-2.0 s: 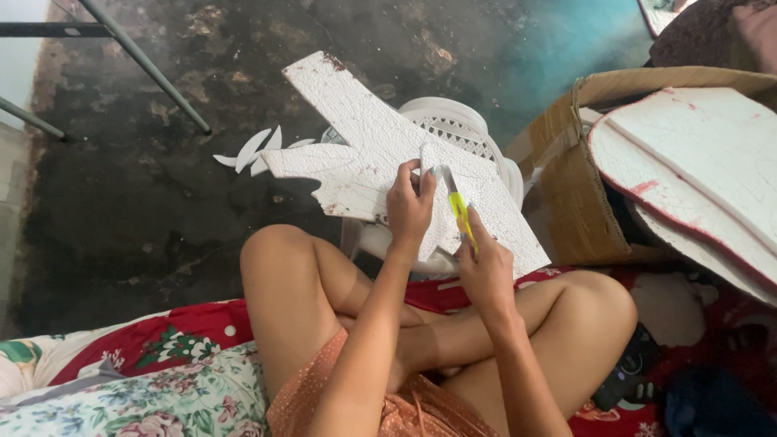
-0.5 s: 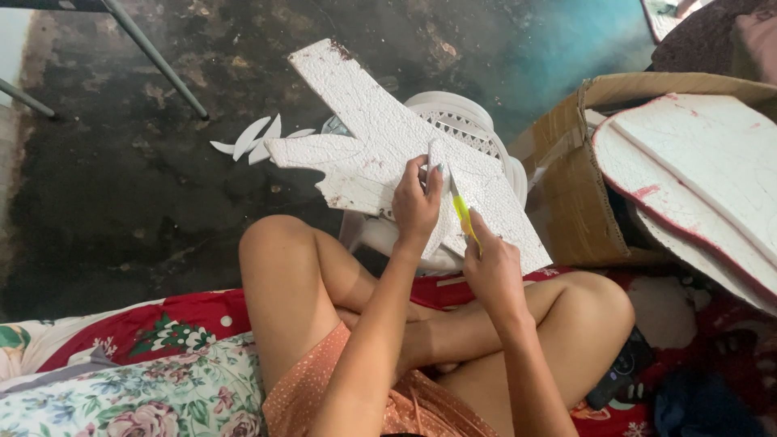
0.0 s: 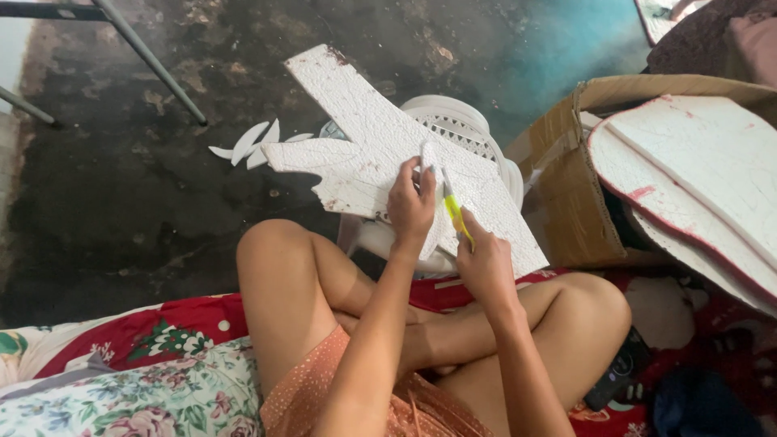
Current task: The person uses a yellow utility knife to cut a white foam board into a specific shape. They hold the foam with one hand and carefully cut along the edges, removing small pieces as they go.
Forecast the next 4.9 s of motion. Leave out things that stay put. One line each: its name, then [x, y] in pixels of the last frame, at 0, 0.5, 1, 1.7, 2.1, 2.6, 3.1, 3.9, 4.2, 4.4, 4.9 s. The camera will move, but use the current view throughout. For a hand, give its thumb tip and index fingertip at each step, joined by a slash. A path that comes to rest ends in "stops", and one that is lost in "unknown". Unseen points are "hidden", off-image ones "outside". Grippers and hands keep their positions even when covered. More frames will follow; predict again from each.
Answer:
yellow utility knife: [455, 212] [459, 192] [453, 197] [450, 212] [459, 208] [455, 202] [455, 209] [454, 210] [456, 212] [459, 211] [461, 220]
leaf-shaped white foam piece: [432, 188] [434, 159] [427, 156] [425, 159] [432, 157] [430, 154] stops
left hand: [426, 170]/[421, 162] [439, 165]/[430, 171] [430, 166]/[423, 171] [427, 170]/[420, 173] [441, 174]/[426, 174] [440, 179]/[425, 174] [438, 177]/[424, 175] [440, 174]/[424, 173] [445, 178]/[428, 172] [442, 191]/[431, 178] [437, 187]/[428, 174]
right hand: [461, 240]/[458, 211] [463, 220]/[462, 189] [456, 225]/[456, 196] [458, 243]/[455, 213] [467, 239]/[467, 209] [460, 228]/[457, 198] [464, 239]/[461, 212] [462, 241]/[460, 213] [462, 242]/[461, 212] [466, 240]/[465, 210] [469, 250]/[467, 220]

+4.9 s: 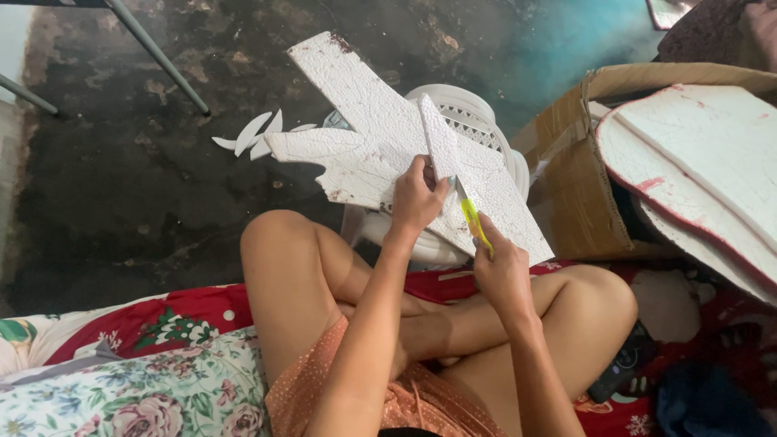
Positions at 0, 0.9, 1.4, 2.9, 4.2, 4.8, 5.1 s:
yellow utility knife: [471, 215] [464, 207] [464, 212] [449, 219] stops
leaf-shaped white foam piece: [439, 142] [433, 137] [434, 136] [419, 139] [401, 151] stops
left hand: [446, 181]/[437, 167] [444, 177]/[432, 165] [447, 177]/[432, 165] [442, 182]/[430, 177] [433, 181]/[417, 181] stops
right hand: [479, 246]/[477, 215] [470, 229]/[470, 204] [464, 242]/[466, 213] [449, 252]/[452, 221] [452, 251]/[457, 220] [451, 245]/[456, 217] [450, 253]/[454, 223]

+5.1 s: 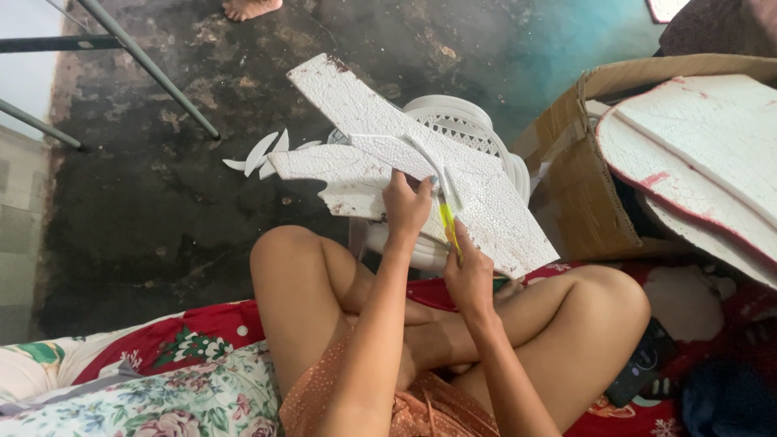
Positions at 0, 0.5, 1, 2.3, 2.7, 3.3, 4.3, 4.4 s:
yellow utility knife: [448, 220] [462, 208] [504, 199] [499, 205] [496, 182] [474, 235] [464, 244] [463, 246]
leaf-shaped white foam piece: [396, 153] [376, 163] [373, 165] [431, 143] [466, 191] [448, 195] [452, 204] [452, 201]
left hand: [429, 181]/[414, 181] [422, 174]/[405, 169] [423, 179]/[403, 171] [439, 191]/[442, 173] [467, 241]/[467, 224] [441, 200]/[431, 194] [447, 203]/[440, 196] [447, 203]/[439, 196]
right hand: [449, 250]/[451, 221] [461, 242]/[466, 209] [516, 222]/[518, 209] [502, 235]/[506, 223] [479, 207]/[479, 210] [483, 243]/[470, 240] [467, 250]/[456, 242] [466, 255]/[454, 247]

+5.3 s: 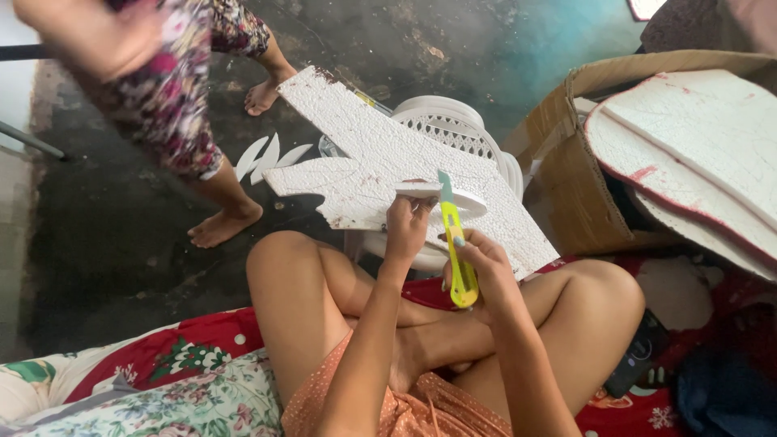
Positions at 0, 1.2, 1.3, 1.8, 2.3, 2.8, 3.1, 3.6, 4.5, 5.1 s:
yellow utility knife: [455, 238] [419, 226] [438, 211] [561, 188] [500, 203] [444, 258] [470, 248] [564, 244] [518, 238] [530, 233]
large white foam board: [392, 174] [392, 174] [392, 174] [392, 174] [370, 198] [359, 199] [390, 198] [472, 155] [415, 177] [415, 177]
leaf-shaped white foam piece: [441, 195] [444, 193] [444, 194] [432, 198] [402, 187] [412, 196] [349, 195] [267, 176] [230, 174] [230, 174]
left hand: [439, 198]/[430, 190] [431, 218]/[424, 210] [432, 198]/[432, 190] [430, 193]/[423, 197] [397, 176]/[394, 160] [401, 182]/[403, 169] [344, 189]/[322, 158] [252, 166]/[226, 160] [308, 211]/[304, 205] [264, 274]/[275, 271]
right hand: [458, 244]/[444, 239] [422, 231]/[413, 223] [449, 219]/[440, 204] [562, 201]/[568, 198] [501, 230]/[505, 220] [431, 269]/[441, 270] [444, 265]/[459, 258] [532, 256]/[549, 255] [512, 242]/[517, 244] [522, 241]/[529, 245]

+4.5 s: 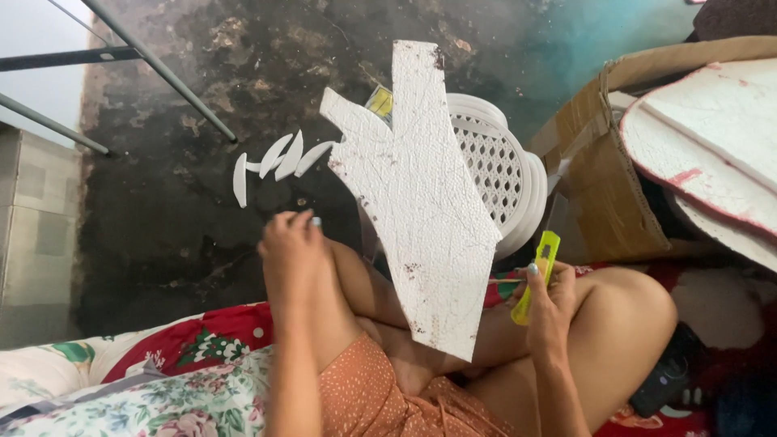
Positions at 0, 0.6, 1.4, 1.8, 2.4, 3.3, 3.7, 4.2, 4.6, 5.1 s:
yellow utility knife: [541, 262] [555, 258] [592, 304] [568, 290] [498, 274] [490, 275] [489, 274] [492, 276] [550, 286] [561, 285]
large white foam board: [419, 200] [419, 200] [419, 200] [419, 200] [419, 200] [419, 200] [419, 200] [419, 200] [419, 200] [441, 189]
left hand: [319, 227]/[316, 220] [282, 280]/[293, 277] [384, 261]/[372, 246] [500, 319]/[498, 285] [511, 292]/[515, 284] [503, 296]/[507, 282] [503, 296]/[506, 281] [498, 289]/[507, 276] [534, 309]/[545, 268] [428, 235]/[387, 217]
right hand: [534, 267]/[541, 269] [546, 267]/[554, 271] [586, 316]/[585, 317] [561, 315]/[562, 297] [691, 329]/[752, 364] [685, 322]/[750, 356] [686, 322]/[747, 356] [696, 317]/[764, 354] [578, 310]/[581, 296] [561, 294]/[560, 287]

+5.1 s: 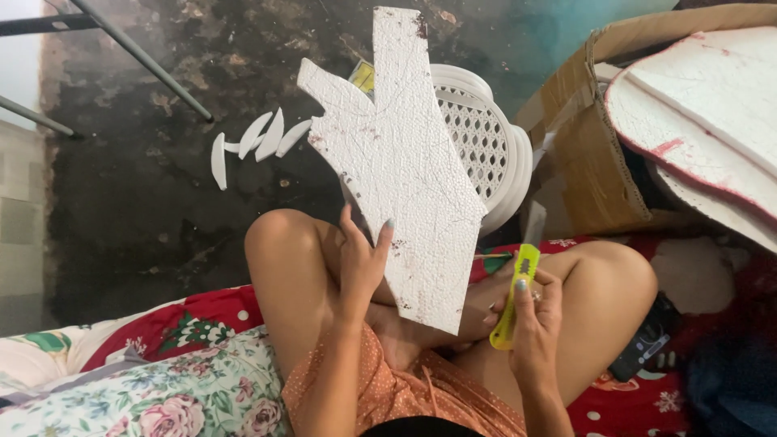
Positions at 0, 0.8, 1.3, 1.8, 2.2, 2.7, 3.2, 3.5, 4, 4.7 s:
yellow utility knife: [523, 272] [509, 224] [486, 188] [463, 159] [455, 152] [453, 172] [448, 187] [452, 195] [492, 206] [463, 161]
large white foam board: [407, 174] [369, 184] [368, 179] [365, 174] [365, 174] [359, 173] [359, 174] [359, 174] [359, 174] [362, 183]
left hand: [388, 224]/[348, 205] [420, 250]/[393, 246] [425, 146]/[430, 131] [428, 134]/[429, 127] [429, 133]/[425, 131] [433, 139]/[426, 135] [435, 142]/[426, 139] [436, 141]/[428, 138] [436, 141]/[429, 141] [435, 125]/[429, 139]
right hand: [522, 282]/[523, 273] [510, 245]/[518, 225] [480, 214]/[489, 183] [463, 183]/[470, 156] [453, 173]/[458, 148] [452, 193]/[457, 169] [445, 212]/[452, 186] [455, 215]/[463, 197] [481, 222]/[486, 187] [463, 193]/[468, 159]

